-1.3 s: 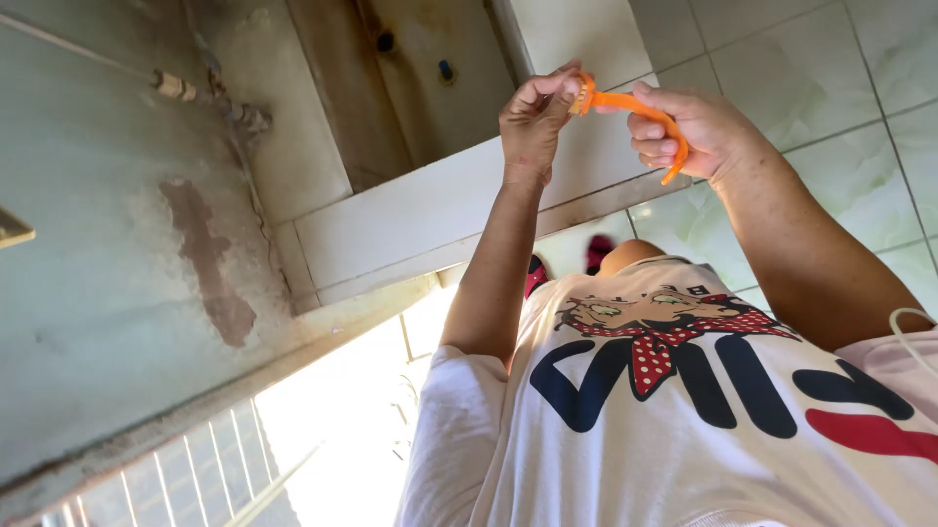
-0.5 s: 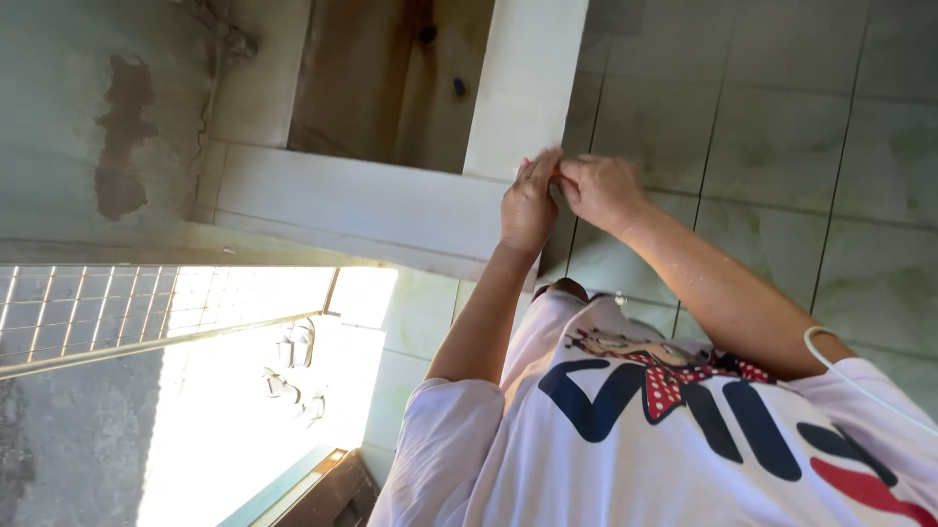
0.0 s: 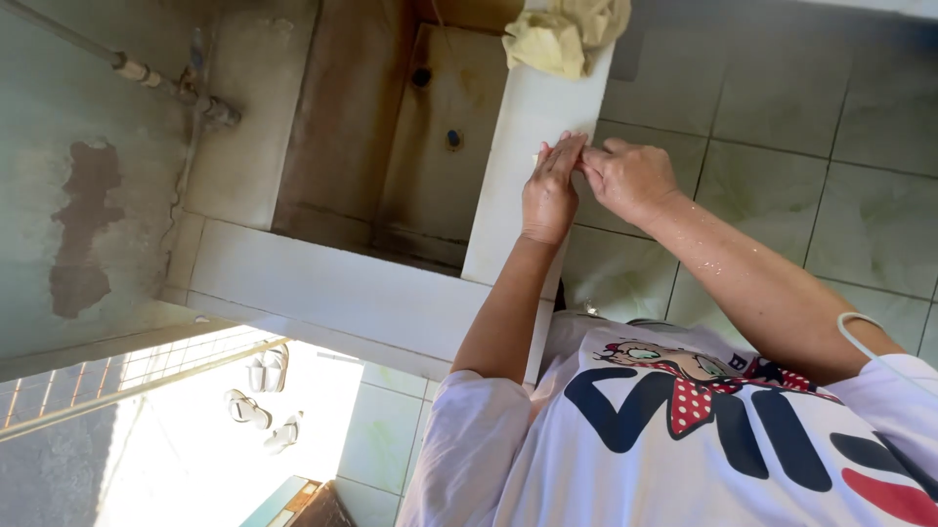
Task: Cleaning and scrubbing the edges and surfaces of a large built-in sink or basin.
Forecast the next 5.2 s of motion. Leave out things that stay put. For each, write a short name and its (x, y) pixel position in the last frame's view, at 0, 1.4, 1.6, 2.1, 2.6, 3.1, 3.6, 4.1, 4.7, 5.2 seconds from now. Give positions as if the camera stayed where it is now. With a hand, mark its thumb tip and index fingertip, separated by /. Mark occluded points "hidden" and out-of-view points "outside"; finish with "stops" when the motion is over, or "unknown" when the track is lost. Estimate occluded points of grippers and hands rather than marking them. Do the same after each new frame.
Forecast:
yellow cleaning cloth: (548, 42) (578, 10) outside outside outside (492, 79) outside outside outside outside
left hand: (564, 164)/(579, 136) (597, 48)/(572, 23) (591, 24)/outside outside outside (524, 110)/(502, 91) outside outside outside outside
right hand: (584, 164)/(590, 161) outside outside outside outside (528, 92)/(492, 87) outside outside outside outside

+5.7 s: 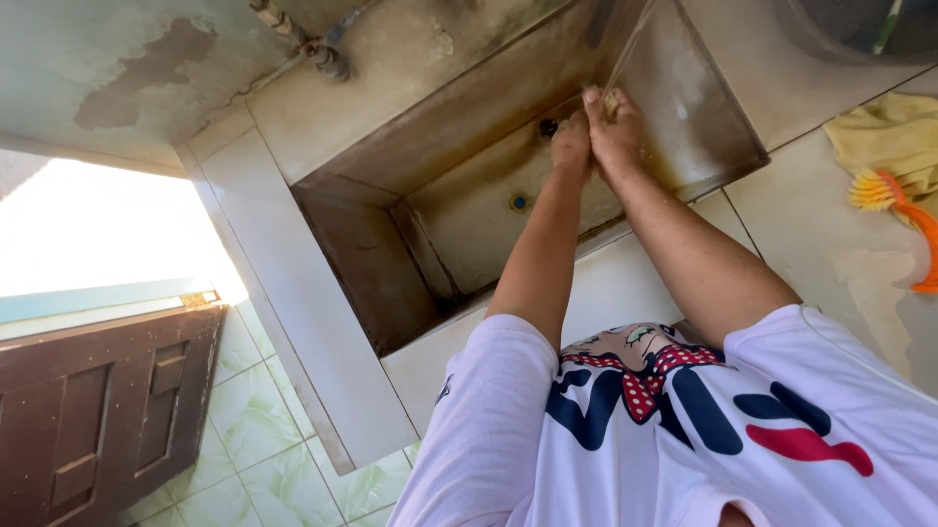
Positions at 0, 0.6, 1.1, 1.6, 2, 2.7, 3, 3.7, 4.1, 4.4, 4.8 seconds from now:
yellow cleaning cloth: (607, 105) (562, 144) (521, 180) (547, 312) (550, 298) (595, 279) (678, 210) (791, 280) (728, 184) (703, 171) (640, 217)
left hand: (578, 111)/(587, 124) (523, 143)/(535, 151) (420, 179)/(434, 166) (395, 303)/(425, 288) (552, 333)/(522, 301) (603, 329)/(598, 296) (689, 259)/(701, 220) (785, 329)/(809, 301) (692, 219)/(713, 187) (683, 208)/(692, 173) (618, 260)/(626, 228)
right hand: (585, 90)/(590, 91) (547, 120)/(541, 143) (577, 160)/(572, 154) unknown

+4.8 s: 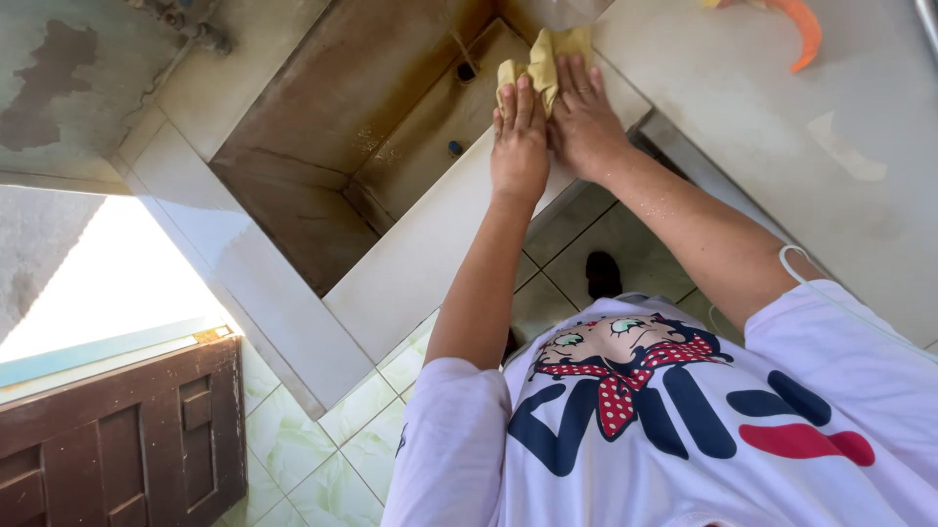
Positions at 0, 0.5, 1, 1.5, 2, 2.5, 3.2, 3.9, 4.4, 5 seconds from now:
yellow cleaning cloth: (541, 69) (364, 253) (353, 297) (488, 118) (477, 152) (344, 269) (191, 434) (326, 281) (354, 221) (283, 327)
left hand: (538, 127)/(535, 90) (372, 308)/(365, 276) (378, 341)/(374, 310) (515, 157)/(526, 123) (484, 198)/(499, 171) (329, 318)/(344, 300) (154, 402)/(164, 391) (322, 312)/(333, 284) (374, 264)/(397, 252) (274, 349)/(292, 338)
right hand: (542, 122)/(543, 70) (384, 299)/(376, 255) (390, 316)/(382, 302) (526, 154)/(514, 130) (482, 210)/(495, 181) (351, 322)/(348, 296) (212, 442)/(235, 452) (303, 327)/(317, 299) (359, 295)/(362, 276) (261, 364)/(264, 358)

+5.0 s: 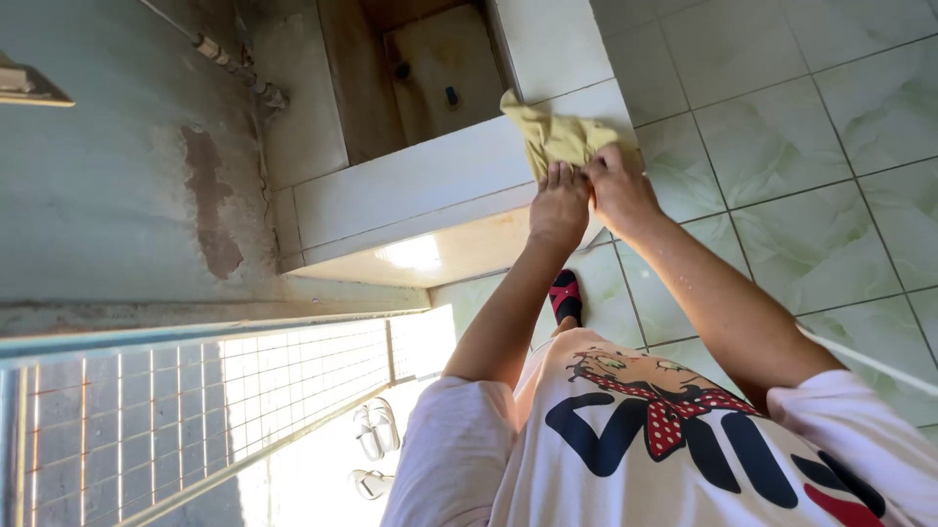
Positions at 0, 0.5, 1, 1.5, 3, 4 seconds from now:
yellow cleaning cloth: (566, 139) (567, 140) (493, 142) (314, 203) (306, 175) (279, 238)
left hand: (577, 192)/(575, 170) (559, 180)/(572, 134) (488, 200)/(497, 179) (344, 229)/(329, 207) (352, 201)/(321, 179) (325, 264)/(306, 247)
right hand: (590, 184)/(587, 170) (589, 184)/(578, 144) (496, 196)/(483, 147) (340, 226)/(316, 197) (337, 187)/(306, 170) (314, 251)/(280, 244)

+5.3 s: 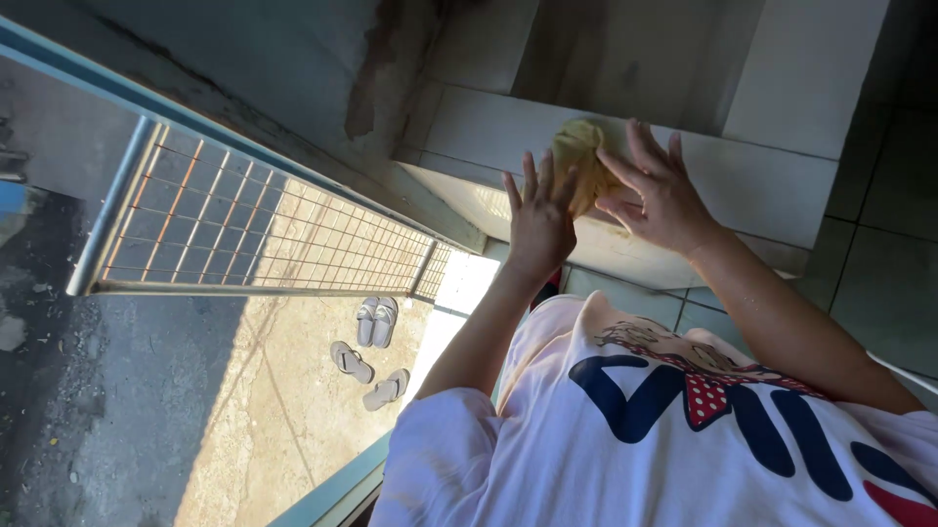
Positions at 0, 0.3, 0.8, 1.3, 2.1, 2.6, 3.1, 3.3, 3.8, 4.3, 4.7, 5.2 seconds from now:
yellow cleaning cloth: (582, 164) (543, 132) (509, 7) outside (520, 26) (534, 161) (657, 229) (644, 223) (496, 168) (460, 182) (602, 245) (675, 266)
left hand: (574, 208)/(576, 163) (547, 178)/(545, 148) (534, 63)/(512, 16) outside (521, 61)/(523, 42) (525, 184)/(530, 178) (640, 254)/(639, 238) (633, 250)/(632, 238) (482, 202)/(503, 202) (453, 198)/(466, 192) (626, 252)/(617, 245) (663, 272)/(659, 268)
right hand: (601, 209)/(600, 155) (557, 170)/(544, 136) (530, 31)/(509, 6) outside (549, 40)/(522, 14) (569, 184)/(541, 164) (697, 245)/(683, 213) (671, 236)/(653, 209) (465, 182)/(452, 172) (449, 206)/(444, 199) (648, 266)/(640, 260) (670, 291)/(685, 278)

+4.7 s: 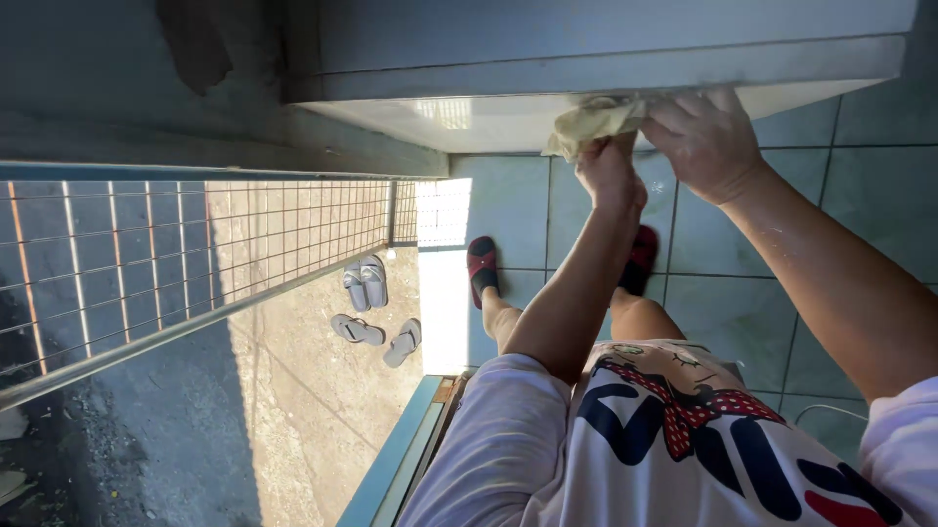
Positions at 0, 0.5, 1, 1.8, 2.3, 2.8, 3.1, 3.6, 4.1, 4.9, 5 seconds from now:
yellow cleaning cloth: (594, 123) (701, 121) (427, 125) (672, 127) (889, 110) (601, 126) (767, 116) (834, 130) (604, 119) (664, 125) (696, 122)
left hand: (625, 122)/(611, 116) (681, 133)/(673, 129) (419, 138)/(416, 133) (668, 129)/(667, 130) (837, 118)/(834, 122) (579, 146)/(574, 138) (736, 130)/(737, 127) (822, 146)/(816, 148) (581, 129)/(579, 128) (676, 125)/(668, 122) (706, 122)/(697, 119)
right hand: (666, 133)/(653, 128) (708, 159)/(728, 135) (427, 154)/(422, 143) (687, 152)/(684, 139) (864, 142)/(879, 148) (615, 166)/(617, 151) (757, 147)/(777, 140) (847, 153)/(858, 131) (606, 140)/(604, 118) (702, 127)/(691, 124) (733, 128)/(720, 121)

